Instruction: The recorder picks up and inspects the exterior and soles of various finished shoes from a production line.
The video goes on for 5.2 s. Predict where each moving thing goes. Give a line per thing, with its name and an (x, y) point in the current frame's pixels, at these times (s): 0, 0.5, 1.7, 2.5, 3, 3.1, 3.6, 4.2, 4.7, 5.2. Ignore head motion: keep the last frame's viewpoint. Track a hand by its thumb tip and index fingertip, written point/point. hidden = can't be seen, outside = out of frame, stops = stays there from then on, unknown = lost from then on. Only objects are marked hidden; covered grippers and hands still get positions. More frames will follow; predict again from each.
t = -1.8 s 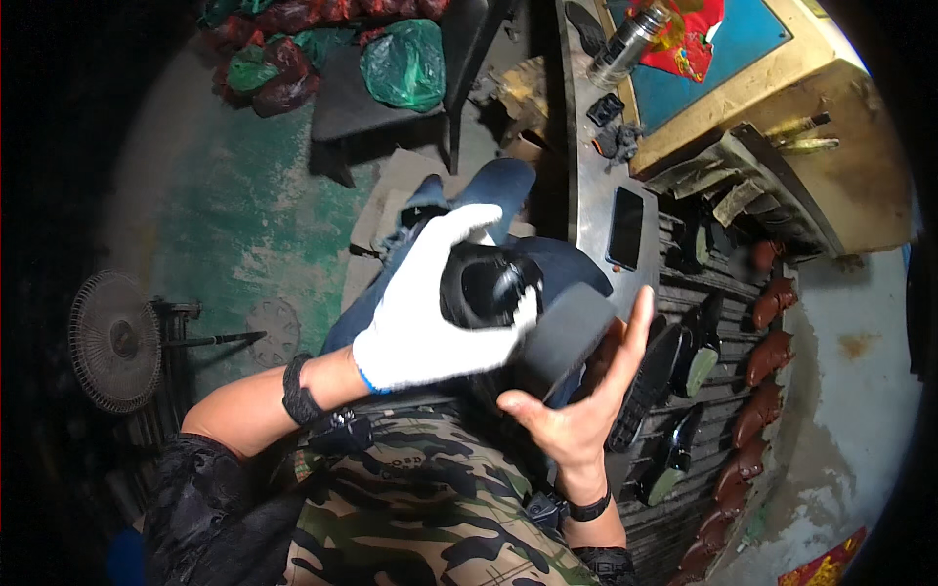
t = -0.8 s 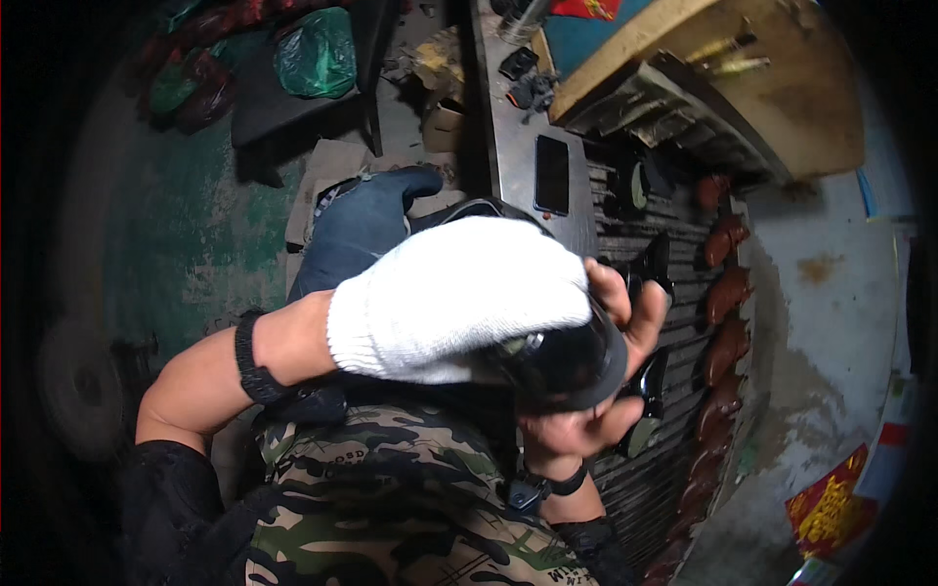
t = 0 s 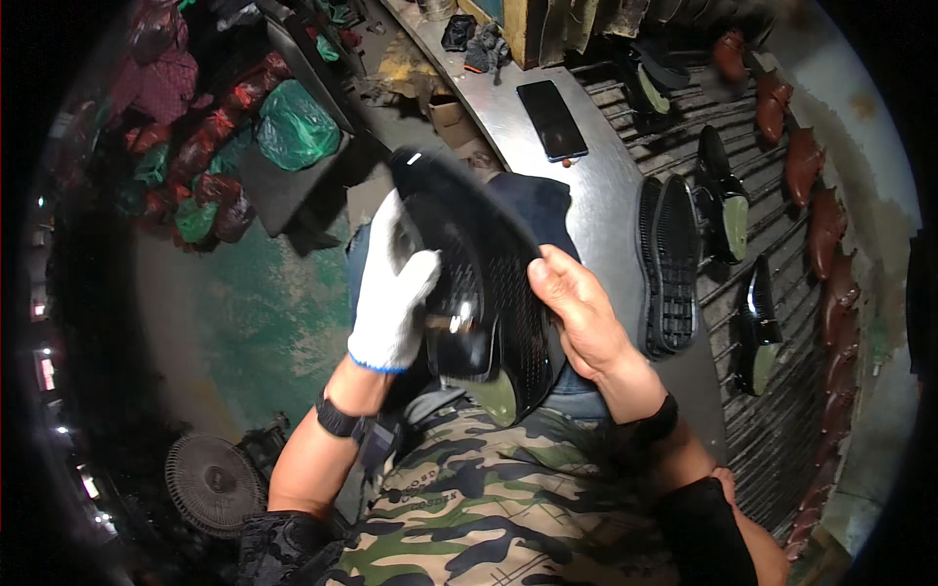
glossy black loafer with sole: (476, 286) (436, 288) (555, 242) (518, 258) (507, 252) (507, 248) (504, 245) (508, 244) (582, 232) (777, 258)
left hand: (427, 252)/(410, 199) (395, 250)/(442, 200) (519, 288)/(538, 261) (466, 239)/(452, 182) (458, 234)/(442, 177) (459, 238)/(443, 176) (466, 235)/(439, 174) (489, 192)/(467, 152) (524, 258)/(552, 245) (444, 193)/(509, 211)
right hand: (524, 268)/(510, 268) (466, 273)/(460, 258) (573, 306)/(563, 252) (553, 322)/(539, 227) (548, 297)/(525, 229) (543, 300)/(527, 229) (539, 313)/(532, 236) (532, 302)/(540, 224) (586, 280)/(568, 241) (758, 288)/(799, 246)

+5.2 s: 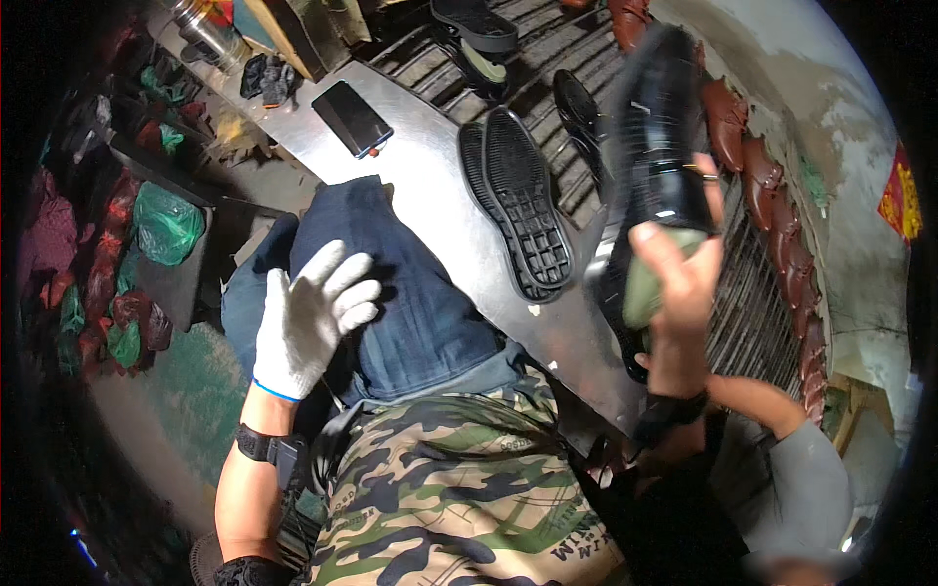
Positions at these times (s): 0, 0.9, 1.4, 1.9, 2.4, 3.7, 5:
glossy black loafer with sole: (655, 183) (663, 219) (663, 219) (663, 219) (663, 219) hidden hidden
glossy black loafer upper on a green last: (668, 251) (668, 251) (631, 304) (505, 263) (339, 273) (275, 292) (242, 297)
black rubber sole: (525, 198) (536, 193) (266, 256) (270, 260) (245, 325) (207, 304) (256, 314)
left hand: (268, 265)/(344, 247) (359, 239)/(412, 209) (225, 307)/(289, 219) (183, 241)/(246, 189) (167, 275)/(198, 177) (217, 331)/(158, 198) (161, 343)/(195, 273)
right hand: (640, 226)/(686, 156) (529, 249)/(555, 200) (630, 350)/(651, 296) (542, 370)/(480, 278) (382, 396)/(363, 244) (358, 428)/(319, 236) (274, 378)/(224, 219)

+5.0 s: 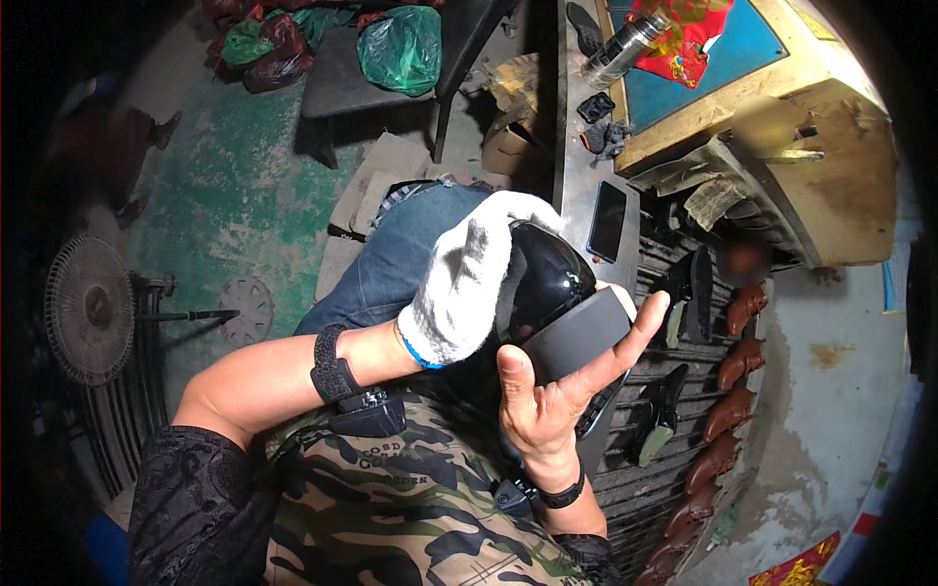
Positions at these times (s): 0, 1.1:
glossy black loafer upper on a green last: (539, 286) (513, 334)
black rubber sole: (576, 340) (555, 352)
left hand: (497, 219)/(547, 222) (504, 311)/(518, 297)
right hand: (476, 351)/(658, 299) (562, 408)/(595, 334)

